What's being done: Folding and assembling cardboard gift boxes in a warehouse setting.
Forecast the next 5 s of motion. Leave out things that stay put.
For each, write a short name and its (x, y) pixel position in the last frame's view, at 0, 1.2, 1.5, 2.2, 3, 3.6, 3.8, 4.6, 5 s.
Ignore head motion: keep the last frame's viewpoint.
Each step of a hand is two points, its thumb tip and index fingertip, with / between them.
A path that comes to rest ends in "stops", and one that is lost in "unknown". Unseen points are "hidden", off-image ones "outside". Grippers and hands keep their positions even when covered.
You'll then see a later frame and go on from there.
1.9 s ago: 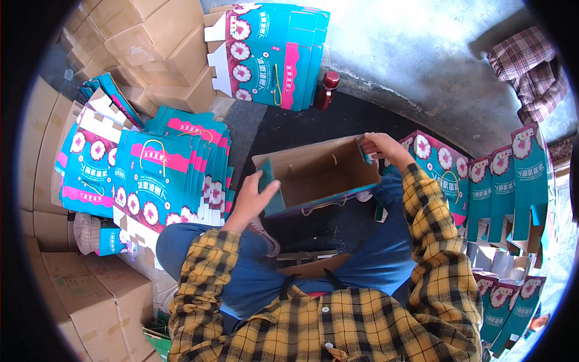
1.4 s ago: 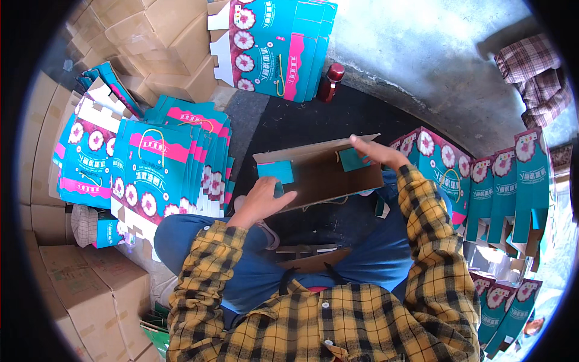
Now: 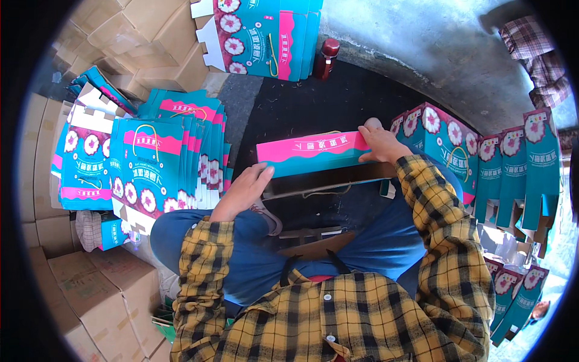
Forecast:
teal and pink gift box: (318, 163) (321, 159) (311, 131) (458, 154) (454, 152) (464, 147) stops
teal and pink gift box: (147, 176) (147, 176) (147, 176) (147, 176) (147, 176) (147, 176) (147, 176) (144, 182) (134, 186)
left hand: (265, 167)/(264, 171) (268, 159)/(272, 173) (280, 148)/(274, 152) (427, 192)/(425, 155) (429, 206)/(429, 161) (371, 265)/(389, 242) (338, 235)/(344, 211) (171, 196)/(180, 191) (144, 192)/(149, 187)
right hand: (360, 160)/(362, 127) (362, 142)/(375, 131) (372, 116)/(385, 110) (495, 204)/(492, 195) (469, 215)/(468, 214) (395, 218)/(380, 211) (404, 208)/(413, 186) (399, 169)/(399, 152) (406, 170)/(405, 154)

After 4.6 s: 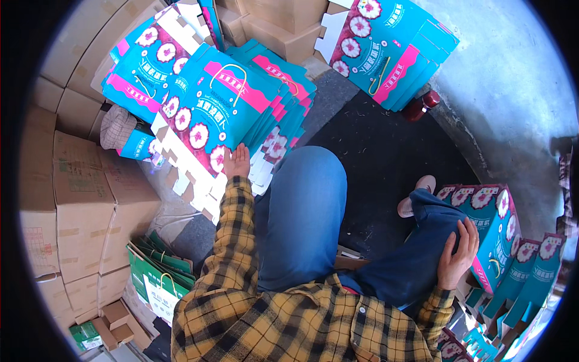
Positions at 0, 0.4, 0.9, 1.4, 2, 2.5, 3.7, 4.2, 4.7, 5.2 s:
teal and pink gift box: (206, 118) (199, 116) (322, 52) (424, 161) (424, 181) (445, 164) (435, 161) (427, 153) (418, 150) (407, 147)
left hand: (225, 145)/(234, 145) (203, 127)/(210, 125) (240, 81)/(241, 72) (334, 104)/(333, 87) (399, 207)/(411, 145) (383, 182)/(404, 159) (384, 192)/(398, 178) (387, 206)/(401, 189) (373, 164)/(369, 135) (374, 185)/(377, 158)
right hand: (456, 233)/(462, 220) (459, 235)/(465, 223) (464, 228)/(472, 215) (457, 181)/(448, 176) (433, 152)/(419, 164) (468, 142)/(459, 149) (460, 142)/(455, 141) (484, 141)/(472, 139) (452, 151)/(452, 139) (418, 174)/(416, 151)

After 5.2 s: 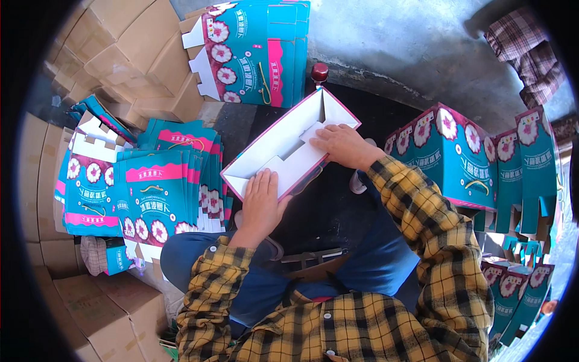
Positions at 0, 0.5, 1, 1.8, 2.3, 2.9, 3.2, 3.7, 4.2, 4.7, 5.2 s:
teal and pink gift box: (289, 147) (291, 145) (289, 152) (286, 106) (317, 149) (315, 175) (311, 176) (321, 177) (318, 177) (317, 180) (307, 183)
left hand: (288, 195)/(275, 171) (287, 190)/(275, 167) (224, 162)/(229, 158) (212, 163)/(221, 146) (242, 182)/(244, 177) (279, 194)/(265, 190) (272, 197)/(263, 190) (255, 200)/(252, 193) (266, 203)/(260, 187) (261, 204)/(257, 192) (266, 195)/(248, 177)
right hand: (330, 156)/(313, 138) (326, 152)/(314, 136) (351, 98)/(350, 101) (384, 82)/(361, 99) (364, 138)/(359, 134) (352, 120)/(356, 138) (340, 126)/(347, 138) (354, 128)/(359, 143) (352, 141)/(362, 139) (354, 162)/(356, 136) (347, 168)/(342, 143)

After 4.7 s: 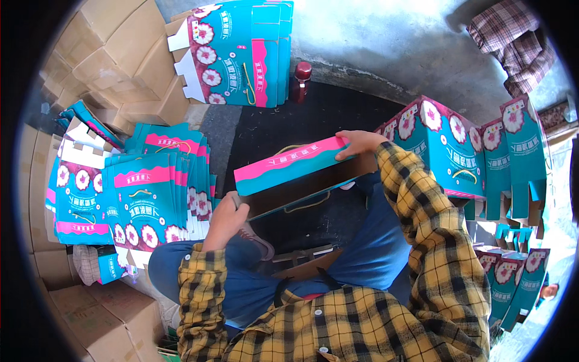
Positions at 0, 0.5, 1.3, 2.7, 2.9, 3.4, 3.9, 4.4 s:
teal and pink gift box: (303, 176) (291, 181) (298, 174) (456, 142) (461, 144) (469, 148) (472, 154) (475, 155)
left hand: (248, 202)/(243, 192) (253, 194)/(235, 177) (257, 200)/(246, 185) (422, 194)/(416, 146) (430, 190)/(429, 147) (432, 202)/(433, 150) (433, 221)/(445, 163) (441, 203)/(438, 157)
right hand: (338, 158)/(340, 133) (332, 164)/(326, 140) (340, 189)/(344, 171) (500, 199)/(499, 188) (496, 196)/(501, 192) (518, 148)/(525, 136) (522, 167)/(529, 156) (518, 193)/(522, 184)

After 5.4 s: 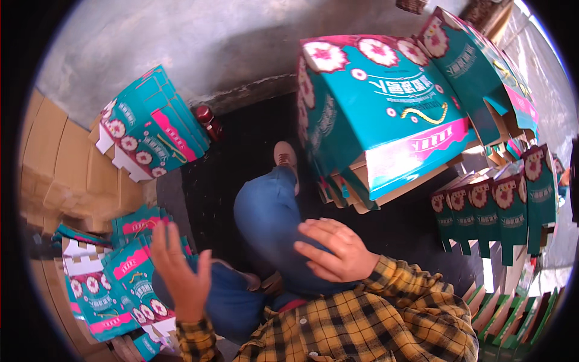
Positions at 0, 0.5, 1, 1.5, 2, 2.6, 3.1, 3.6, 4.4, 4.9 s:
teal and pink gift box: (318, 145) (318, 145) (318, 145) (318, 145) (318, 145) (318, 145) (318, 145) (337, 134) (330, 145) (335, 148)
teal and pink gift box: (380, 113) (380, 113) (380, 113) (380, 113) (380, 113) (380, 113) (380, 113) (401, 109) (397, 115) (396, 122)
teal and pink gift box: (138, 285) (138, 285) (138, 285) (143, 297) (143, 296) (147, 301) (140, 303) (114, 274) (157, 202) (157, 205)
teal and pink gift box: (311, 158) (311, 158) (311, 158) (311, 158) (311, 158) (311, 158) (311, 158) (325, 142) (322, 145) (321, 147)
teal and pink gift box: hidden (294, 146) (294, 146) (294, 146) (294, 146) (294, 146) (294, 146) (317, 141) hidden hidden
left hand: (204, 249)/(171, 224) (169, 268)/(156, 264) (173, 280)/(177, 276) (173, 294)/(177, 286) (172, 303)/(177, 292) (172, 293)/(173, 288) (159, 313)/(159, 309) (159, 310)/(146, 306) (148, 266)/(143, 256) (149, 261)/(144, 250)
right hand: (316, 256)/(301, 242) (249, 254)/(228, 236) (226, 213)/(217, 198) (233, 208)/(221, 193) (236, 206)/(226, 191) (240, 190)/(233, 172) (303, 154)/(307, 152) (317, 156)/(326, 158) (322, 153)/(327, 149) (329, 151)/(332, 149)

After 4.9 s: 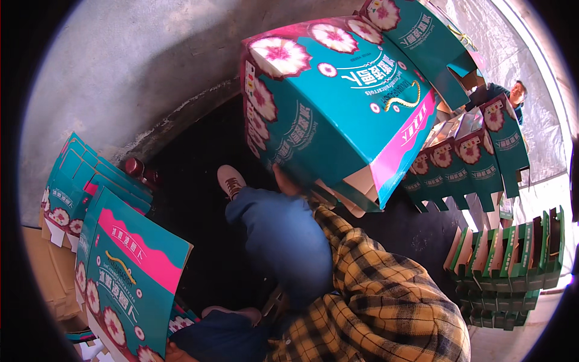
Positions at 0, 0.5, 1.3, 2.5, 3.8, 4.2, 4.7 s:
teal and pink gift box: (282, 156) (337, 129) (335, 117) stops
teal and pink gift box: (342, 109) (389, 94) (378, 76) stops
teal and pink gift box: (125, 285) (134, 276) (120, 293) (180, 281) (189, 311) (203, 319) (189, 330)
teal and pink gift box: (267, 158) (316, 141) (307, 163) stops
teal and pink gift box: hidden (299, 148) (281, 152) stops
left hand: (148, 349)/(137, 336) (145, 344)/(135, 330) (183, 352)/(165, 342) (236, 312)/(204, 296) (185, 297)/(172, 279) (205, 286)/(200, 275) (196, 294)/(190, 283)
right hand: (276, 158)/(279, 154) (311, 143)/(312, 157) (268, 132)/(261, 134) (180, 195)/(178, 195) (177, 275)/(144, 259) (217, 269)/(206, 255) (216, 264)/(208, 261)

